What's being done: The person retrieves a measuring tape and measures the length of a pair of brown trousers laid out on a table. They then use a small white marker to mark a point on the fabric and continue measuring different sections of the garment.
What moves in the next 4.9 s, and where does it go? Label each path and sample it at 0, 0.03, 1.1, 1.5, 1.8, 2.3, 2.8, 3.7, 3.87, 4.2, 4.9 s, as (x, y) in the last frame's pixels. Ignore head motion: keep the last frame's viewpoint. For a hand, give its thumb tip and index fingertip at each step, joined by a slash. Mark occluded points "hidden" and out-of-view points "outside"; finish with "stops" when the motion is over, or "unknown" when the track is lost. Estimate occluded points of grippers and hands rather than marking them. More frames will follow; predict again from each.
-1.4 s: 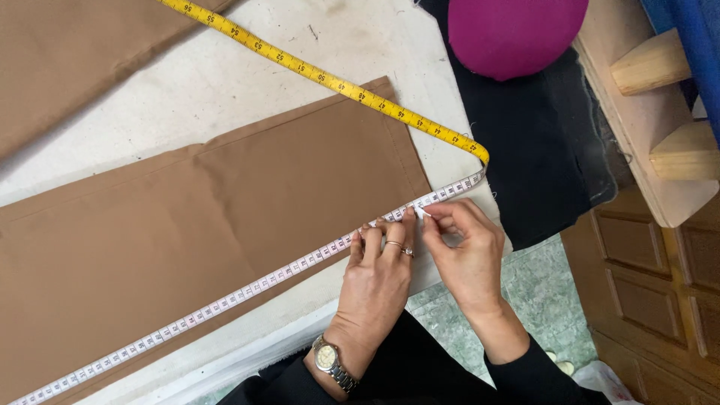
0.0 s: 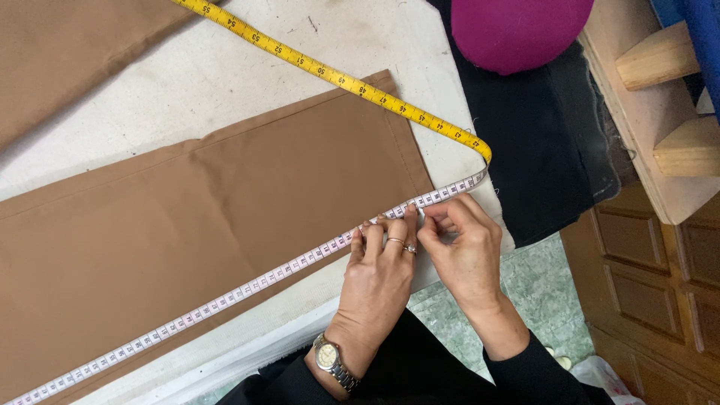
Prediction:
yellow and white measuring tape: (273, 276) (273, 276) (272, 277) (275, 275) (276, 274) (283, 271) (214, 302) (100, 379) outside outside outside
small white tailor's chalk: (421, 214) (421, 214) (425, 216) (423, 217) (421, 217) (449, 221) (348, 199) (129, 96) (129, 96) hidden hidden
left hand: (397, 250)/(409, 207) (397, 251)/(409, 207) (397, 250)/(409, 207) (398, 250)/(409, 207) (398, 249)/(407, 207) (400, 250)/(408, 208) (307, 259)/(285, 252) (187, 306)/(166, 316) (83, 306)/(65, 317) outside outside
right hand: (430, 218)/(426, 221) (430, 218)/(426, 221) (434, 218)/(429, 217) (432, 219)/(427, 216) (433, 220)/(426, 219) (454, 222)/(453, 219) (360, 193)/(357, 191) (137, 81)/(132, 66) (6, 291)/(13, 270) outside outside

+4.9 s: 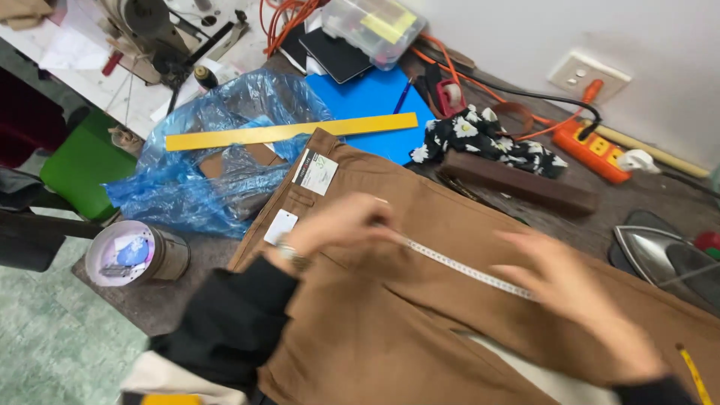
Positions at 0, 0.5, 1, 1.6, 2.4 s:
yellow and white measuring tape: (495, 282) (441, 204) (416, 199) (401, 194) (400, 194)
left hand: (398, 245)/(389, 239) (338, 181)/(336, 181) (318, 150)/(310, 149) stops
right hand: (506, 276)/(506, 244) (432, 209)/(435, 220) (406, 200)/(412, 209) stops

